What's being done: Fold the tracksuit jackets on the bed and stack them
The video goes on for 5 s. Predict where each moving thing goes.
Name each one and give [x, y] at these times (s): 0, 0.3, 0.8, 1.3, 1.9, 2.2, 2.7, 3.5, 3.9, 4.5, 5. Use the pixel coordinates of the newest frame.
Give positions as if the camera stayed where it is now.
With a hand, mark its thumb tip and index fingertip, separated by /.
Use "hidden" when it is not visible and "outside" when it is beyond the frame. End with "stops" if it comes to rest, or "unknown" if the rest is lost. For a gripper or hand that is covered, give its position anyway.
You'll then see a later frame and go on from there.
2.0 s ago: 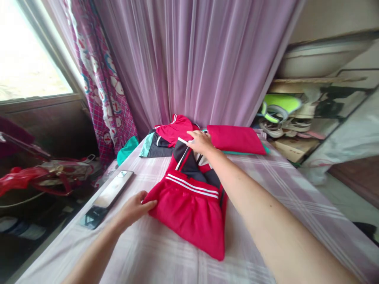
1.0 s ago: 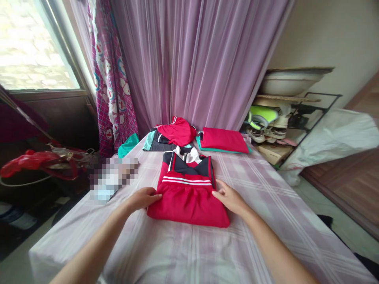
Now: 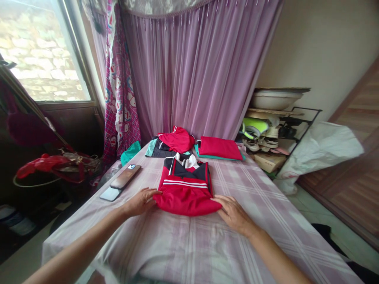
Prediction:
left hand: [157, 201]/[163, 195] [157, 187]/[154, 195] [171, 167]/[164, 164] [183, 168]/[183, 164] [176, 172]/[174, 166] [174, 173]/[173, 167] [170, 176]/[169, 170] [169, 178]/[169, 171] [169, 179]/[169, 171] [169, 177]/[168, 171] [170, 174]/[169, 170]
right hand: [218, 207]/[209, 200] [224, 192]/[220, 197] [205, 171]/[209, 168] [187, 166]/[187, 162] [200, 173]/[200, 169] [202, 175]/[202, 170] [204, 177]/[204, 171] [204, 177]/[203, 172] [205, 178]/[203, 171] [204, 177]/[203, 171] [211, 180]/[215, 177]

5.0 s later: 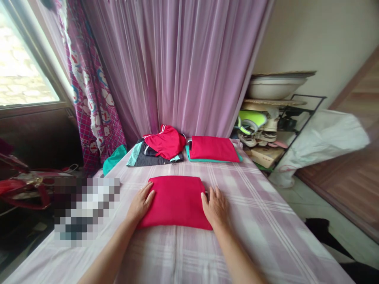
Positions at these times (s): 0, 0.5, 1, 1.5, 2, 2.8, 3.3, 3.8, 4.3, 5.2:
red, black and white tracksuit jacket: [176, 202] [176, 199] [179, 205] [179, 206] [179, 208] [179, 205] [179, 203] [179, 201] [178, 204] [215, 130]
left hand: [154, 191]/[154, 183] [146, 196]/[145, 189] [147, 211]/[145, 200] [145, 209]/[145, 211] [140, 211]/[141, 212] [156, 230]/[159, 209] [147, 223]/[148, 212] [144, 219]/[145, 208] [147, 208]/[148, 196] [197, 137]/[197, 134]
right hand: [204, 193]/[209, 187] [205, 205]/[208, 208] [212, 212]/[213, 219] [215, 213]/[215, 214] [216, 213]/[217, 206] [204, 235]/[199, 215] [208, 227]/[208, 216] [208, 223]/[209, 211] [210, 215]/[212, 207] [238, 135]/[238, 132]

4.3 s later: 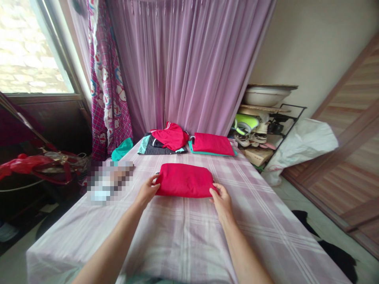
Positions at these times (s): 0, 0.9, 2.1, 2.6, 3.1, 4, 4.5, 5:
red, black and white tracksuit jacket: [185, 181] [216, 127] [215, 138] stops
red, black and white tracksuit jacket with blue badge: [170, 137] [170, 137] [172, 135] [174, 141] [173, 172] [202, 169] [170, 172] [169, 174]
left hand: [161, 182]/[160, 174] [201, 131]/[201, 128] [169, 144]/[169, 146] [167, 146]/[168, 147] [165, 170]/[164, 171] [175, 152]/[170, 153] [128, 145]/[122, 145] [156, 177]/[155, 169]
right hand: [211, 187]/[212, 184] [235, 131]/[235, 129] [215, 165]/[211, 165] [213, 165]/[210, 166] [196, 164]/[194, 163] [226, 146]/[228, 145] [217, 155]/[215, 156] [200, 180]/[203, 187]

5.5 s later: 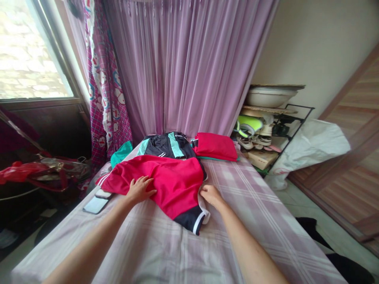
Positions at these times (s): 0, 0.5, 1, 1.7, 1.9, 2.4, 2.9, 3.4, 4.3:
red, black and white tracksuit jacket with blue badge: [167, 183] [167, 184] [176, 183] [182, 180] [178, 156] [173, 162] [182, 162] [185, 183] [181, 174]
left hand: [155, 190]/[154, 180] [147, 199]/[152, 181] [157, 197]/[157, 190] [150, 169]/[146, 174] [157, 132]/[156, 127] [154, 177]/[154, 172] [146, 159]/[147, 159] [154, 175]/[154, 177] [150, 182]/[148, 187]
right hand: [198, 191]/[199, 195] [201, 193]/[203, 196] [239, 189]/[239, 183] [233, 182]/[238, 187] [242, 138]/[243, 133] [216, 175]/[217, 179] [239, 177]/[237, 182] [206, 194]/[199, 181] unknown

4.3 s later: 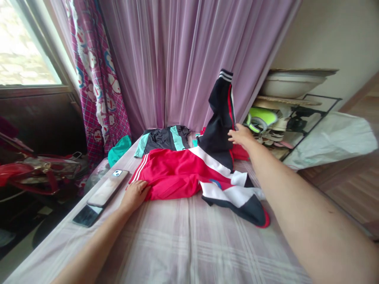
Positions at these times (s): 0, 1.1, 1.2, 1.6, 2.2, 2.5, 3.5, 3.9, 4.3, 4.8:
red, black and white tracksuit jacket with blue badge: [187, 175] [195, 186] [199, 195] [195, 208] [191, 190] [198, 191] [187, 168] [182, 171] [197, 179] [193, 186]
left hand: [151, 186]/[150, 191] [142, 195]/[145, 194] [144, 206]/[147, 208] [149, 191]/[153, 186] [153, 147]/[148, 144] [171, 177]/[170, 171] [162, 176]/[159, 167] [164, 188]/[163, 177] [160, 195]/[163, 190] [155, 210]/[160, 208]

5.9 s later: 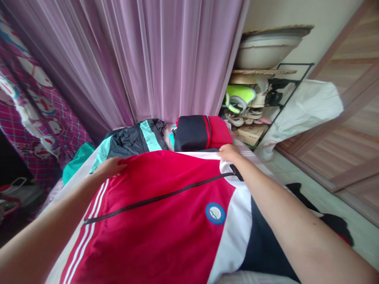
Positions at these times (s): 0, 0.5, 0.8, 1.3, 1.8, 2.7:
red, black and white tracksuit jacket with blue badge: [169, 211] [175, 196] [177, 192] [178, 186] [174, 196] [182, 193]
left hand: [127, 163]/[124, 164] [117, 186]/[117, 181] [99, 235]/[106, 233] [93, 222]/[100, 211] [83, 246]/[95, 237] [96, 242]/[102, 230]
right hand: [216, 155]/[218, 156] [223, 176]/[218, 172] [241, 210]/[235, 206] [238, 228]/[230, 208] [273, 239]/[253, 217] [250, 174]/[251, 176]

